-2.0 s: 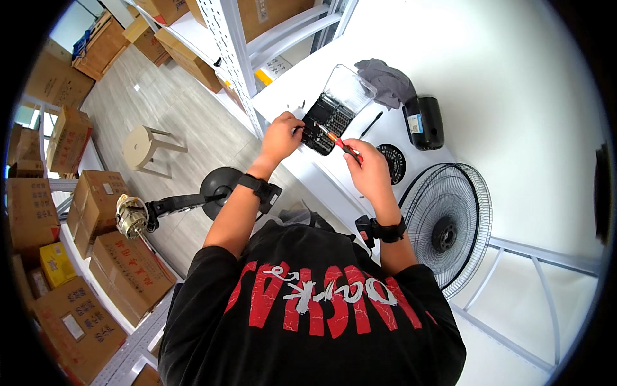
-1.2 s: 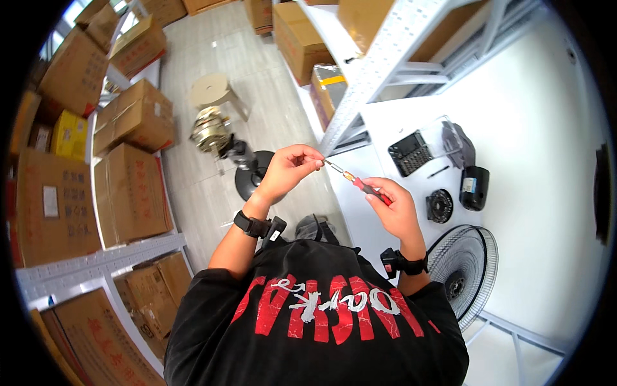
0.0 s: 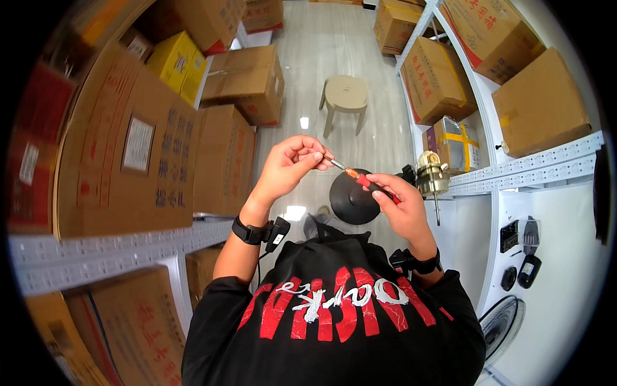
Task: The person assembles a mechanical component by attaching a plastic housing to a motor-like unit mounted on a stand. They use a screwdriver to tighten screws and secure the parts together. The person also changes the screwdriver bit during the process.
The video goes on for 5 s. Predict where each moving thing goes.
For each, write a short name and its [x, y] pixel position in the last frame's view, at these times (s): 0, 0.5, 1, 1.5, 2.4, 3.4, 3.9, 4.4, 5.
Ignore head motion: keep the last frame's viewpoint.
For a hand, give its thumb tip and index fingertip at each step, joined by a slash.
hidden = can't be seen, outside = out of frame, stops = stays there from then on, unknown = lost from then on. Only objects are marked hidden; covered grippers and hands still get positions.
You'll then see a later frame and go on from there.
red and black screwdriver: [363, 180] [389, 121] [411, 108] [419, 141] [366, 141] [391, 140] [397, 118] [386, 134] [403, 147]
small metal screw: [326, 158] [369, 80] [414, 84] [440, 136] [390, 164] [416, 153] [421, 128] [407, 147] [418, 158]
left hand: [318, 151]/[321, 151] [364, 74]/[375, 77] [411, 78]/[417, 85] [409, 121]/[409, 128] [412, 149]/[413, 158] [422, 161]/[423, 170] [410, 122]/[399, 126] [396, 138]/[389, 142] [420, 169]/[455, 203]
right hand: [375, 196]/[369, 180] [392, 136]/[394, 120] [403, 109]/[411, 108] [412, 135]/[416, 139] [361, 131]/[366, 137] [389, 135]/[393, 141] [396, 111]/[401, 122] [385, 125]/[384, 138] [398, 139]/[403, 148]

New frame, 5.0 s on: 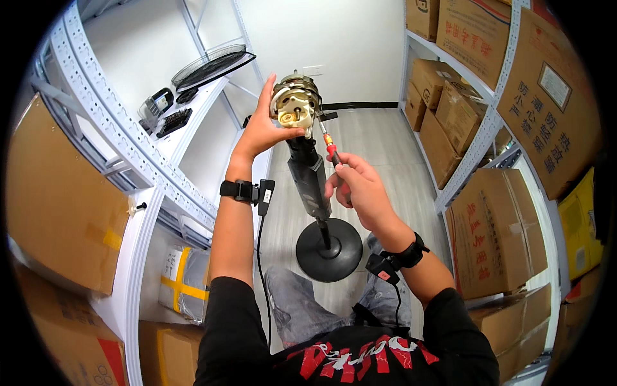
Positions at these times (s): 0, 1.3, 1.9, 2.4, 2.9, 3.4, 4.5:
red and black screwdriver: [333, 152] [332, 143] [333, 143] [335, 142] [334, 140] [346, 127] [342, 129]
left hand: [306, 132]/[275, 78] [313, 128]/[281, 86] [312, 127]/[281, 86] [311, 128]/[282, 85] [311, 128]/[281, 86] [319, 122]/[279, 88] [312, 125]/[277, 88]
right hand: [338, 165]/[328, 160] [339, 156]/[328, 153] [341, 153]/[329, 152] [346, 150]/[331, 152] [342, 146]/[330, 148] [355, 140]/[355, 128] [354, 146]/[354, 144]

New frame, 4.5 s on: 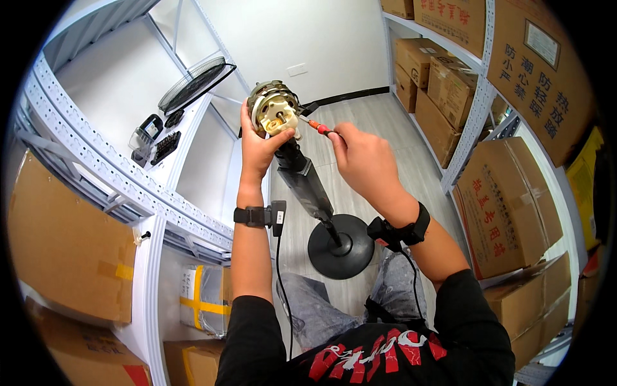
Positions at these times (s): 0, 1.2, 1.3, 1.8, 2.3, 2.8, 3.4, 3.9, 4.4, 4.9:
right hand: [340, 144]/[340, 142] [335, 141]/[331, 132] [335, 145]/[330, 137] [335, 147]/[334, 141] [330, 147]/[327, 136] [329, 143]/[329, 133] [321, 146]/[321, 135] [320, 151]/[317, 145] [327, 145]/[327, 145] [327, 144]/[327, 137]

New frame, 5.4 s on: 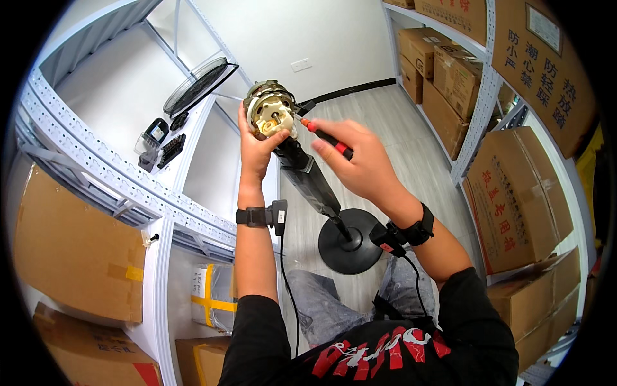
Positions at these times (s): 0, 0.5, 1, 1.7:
right hand: [325, 142]/[326, 131] [318, 153]/[315, 143] [321, 150]/[321, 144] [320, 144]/[325, 135]

